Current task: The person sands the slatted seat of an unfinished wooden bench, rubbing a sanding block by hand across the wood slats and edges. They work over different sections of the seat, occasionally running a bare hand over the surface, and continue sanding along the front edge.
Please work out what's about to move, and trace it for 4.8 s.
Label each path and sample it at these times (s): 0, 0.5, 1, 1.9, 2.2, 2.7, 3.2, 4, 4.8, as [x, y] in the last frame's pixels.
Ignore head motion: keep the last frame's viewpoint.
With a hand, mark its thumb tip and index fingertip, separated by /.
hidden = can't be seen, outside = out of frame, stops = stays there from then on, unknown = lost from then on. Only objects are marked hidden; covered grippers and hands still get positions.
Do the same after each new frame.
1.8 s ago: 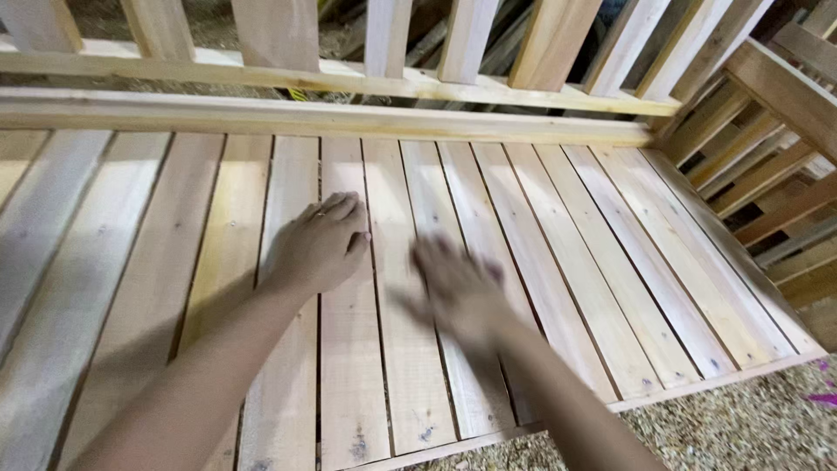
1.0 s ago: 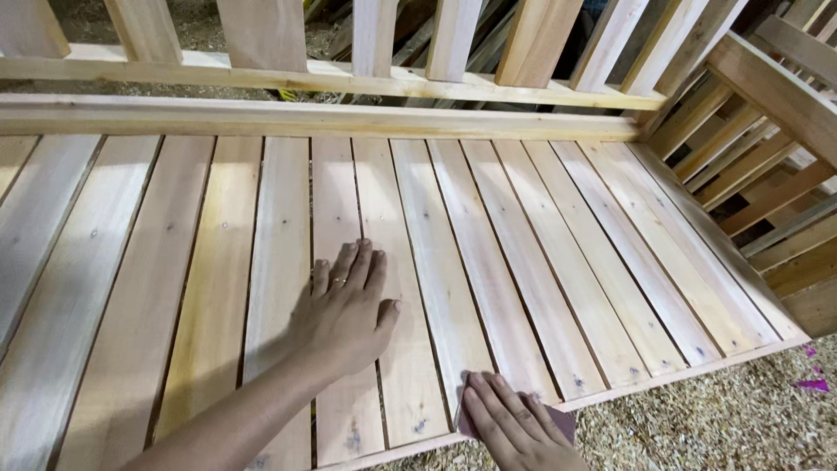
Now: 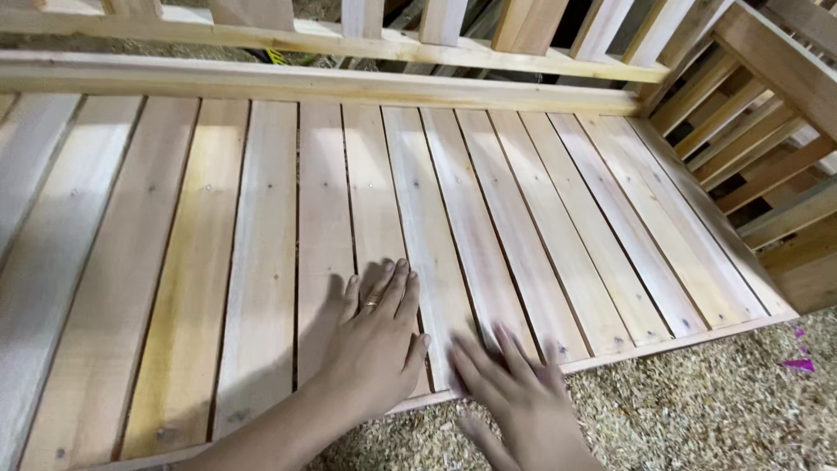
maroon sandpaper pad: [504, 370] [490, 361] [487, 370] [501, 390] [495, 368] [500, 392] [497, 386] [465, 384] [487, 313]
left hand: [430, 329]/[411, 265] [420, 334]/[411, 275] [421, 332]/[411, 277] [423, 332]/[416, 277] [421, 331]/[414, 277] [419, 331]/[413, 278] [420, 329]/[412, 284] [377, 316]/[399, 271] [378, 316]/[401, 272]
right hand: [454, 412]/[454, 340] [474, 399]/[459, 358] [475, 388]/[457, 351] [488, 386]/[466, 351] [478, 361]/[463, 326] [487, 392]/[467, 360] [472, 391]/[456, 349] [441, 381]/[423, 349] [471, 334]/[458, 306]

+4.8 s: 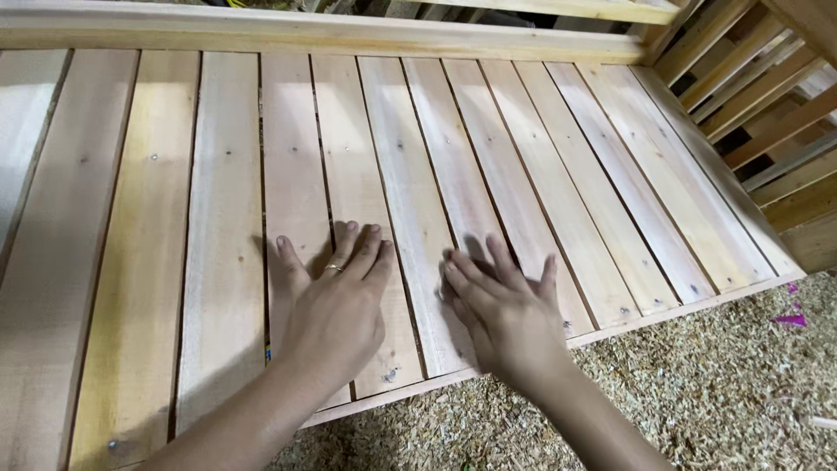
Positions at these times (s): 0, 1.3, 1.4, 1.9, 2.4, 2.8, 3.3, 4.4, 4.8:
maroon sandpaper pad: [481, 285] [541, 340] [553, 351] [539, 315] [491, 184] [527, 298] [508, 237] [529, 233] [501, 163]
left hand: [365, 294]/[388, 245] [390, 289]/[391, 238] [386, 295]/[388, 242] [389, 290]/[393, 237] [388, 286]/[389, 237] [405, 221]/[392, 175] [406, 214]/[394, 172] [394, 194]/[378, 150] [393, 191]/[384, 150]
right hand: [465, 309]/[450, 279] [498, 340]/[478, 306] [509, 354]/[487, 319] [511, 317]/[498, 281] [470, 201]/[460, 168] [500, 306]/[490, 280] [477, 241]/[477, 204] [477, 259]/[494, 207] [456, 176]/[470, 138]

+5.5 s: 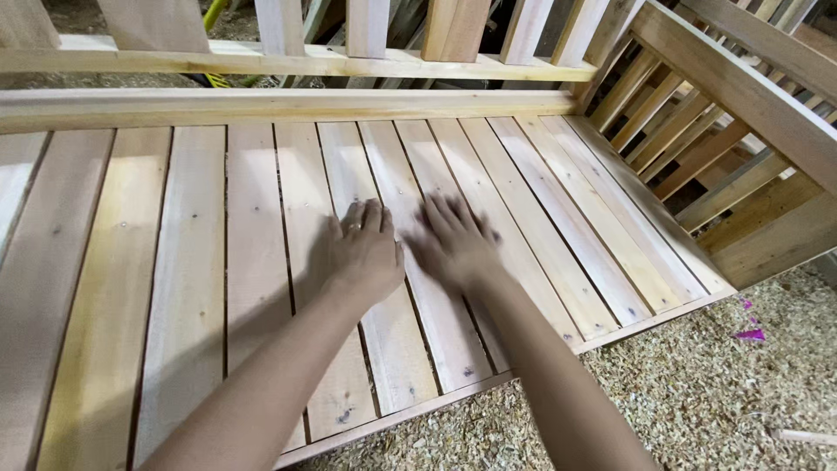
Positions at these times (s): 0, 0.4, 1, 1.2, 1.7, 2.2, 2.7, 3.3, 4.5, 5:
maroon sandpaper pad: [459, 225] [492, 274] [527, 355] [541, 359] [518, 359] [509, 359] [504, 370] [493, 325] [502, 313] [533, 345]
left hand: [398, 243]/[378, 206] [408, 256]/[382, 212] [403, 251]/[384, 209] [408, 269]/[402, 233] [453, 324]/[448, 276] [452, 331]/[448, 281] [456, 333]/[453, 282] [429, 321]/[433, 263] [433, 329]/[443, 280] [439, 331]/[446, 282]
right hand: [413, 240]/[426, 201] [445, 303]/[466, 253] [500, 396]/[497, 327] [570, 386]/[526, 351] [488, 374]/[493, 332] [501, 373]/[487, 348] [495, 383]/[488, 359] [483, 346]/[472, 316] [491, 335]/[491, 321] [520, 345]/[510, 322]

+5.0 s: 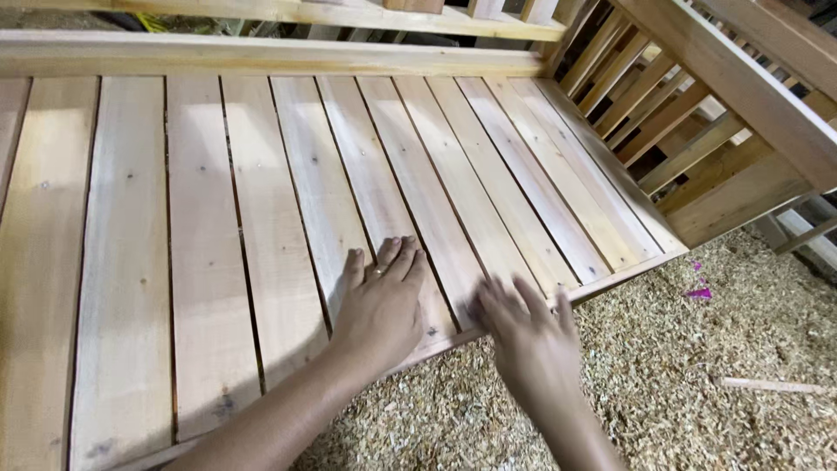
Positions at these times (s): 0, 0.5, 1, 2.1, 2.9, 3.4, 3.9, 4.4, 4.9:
maroon sandpaper pad: [500, 307] [502, 315] [492, 280] [506, 315] [463, 287] [383, 133] [394, 183] [396, 183] [416, 175]
left hand: [407, 298]/[414, 248] [409, 304]/[419, 252] [413, 313]/[426, 258] [413, 315]/[424, 265] [354, 191]/[353, 161] [336, 183]/[324, 155] [326, 193]/[316, 164] [332, 191]/[325, 158] [341, 186]/[334, 155]
right hand: [487, 308]/[477, 287] [491, 304]/[474, 283] [477, 291]/[470, 267] [496, 325]/[484, 292] [443, 314]/[439, 256] [349, 156]/[375, 120] [354, 207]/[374, 165] [364, 203]/[378, 162] [386, 204]/[405, 161]

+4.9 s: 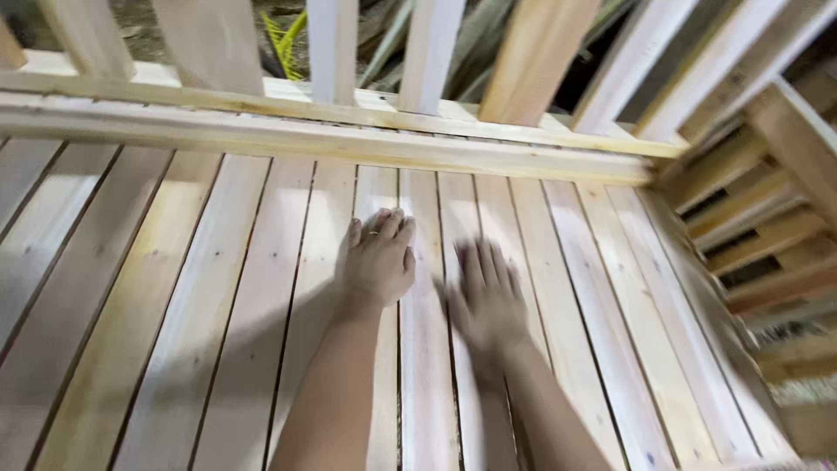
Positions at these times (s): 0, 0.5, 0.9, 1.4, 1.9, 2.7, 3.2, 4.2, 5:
maroon sandpaper pad: [481, 262] [515, 254] [546, 391] [496, 211] [526, 377] [522, 323] [497, 251] [485, 248] [503, 247]
left hand: [406, 254]/[408, 222] [416, 262]/[411, 227] [426, 260]/[423, 224] [423, 268]/[423, 226] [431, 257]/[423, 225] [430, 262]/[421, 232] [433, 263]/[421, 233] [433, 261]/[421, 230] [437, 259]/[424, 228]
right hand: [443, 286]/[475, 243] [469, 272]/[498, 236] [495, 400]/[535, 353] [449, 223]/[488, 200] [465, 386]/[500, 337] [470, 341]/[501, 298] [475, 253]/[486, 231] [463, 259]/[476, 231] [468, 261]/[497, 228]

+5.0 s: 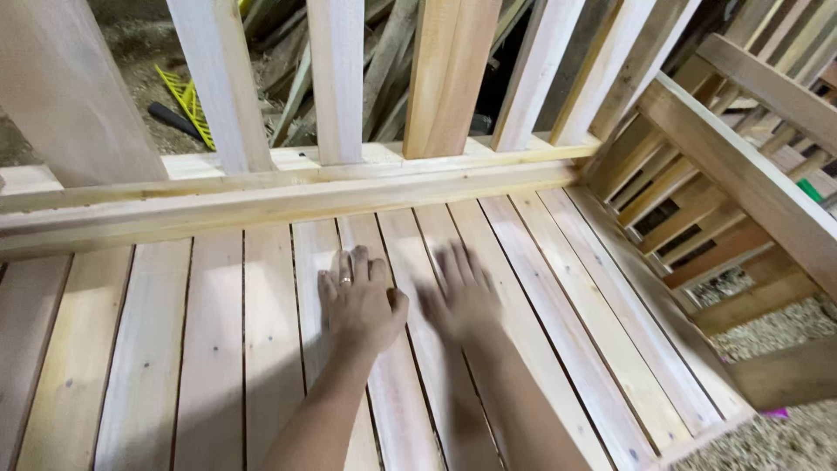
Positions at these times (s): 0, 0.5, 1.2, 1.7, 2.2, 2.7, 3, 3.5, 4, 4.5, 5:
maroon sandpaper pad: [458, 266] [456, 248] [493, 279] [565, 431] [557, 412] [520, 322] [545, 412] [528, 371] [462, 223] [516, 341] [519, 302]
left hand: [395, 294]/[376, 264] [392, 291]/[373, 262] [387, 289]/[368, 260] [439, 308]/[429, 271] [448, 317]/[440, 275] [446, 316]/[439, 276] [440, 315]/[433, 274] [432, 303]/[423, 268] [424, 294]/[409, 251] stops
right hand: [427, 287]/[448, 247] [411, 271]/[443, 234] [451, 300]/[481, 263] [511, 451]/[546, 389] [507, 434]/[538, 375] [474, 346]/[508, 304] [494, 437]/[524, 378] [482, 404]/[507, 346] [426, 239]/[451, 209] [467, 367]/[495, 313] [478, 323]/[500, 280]

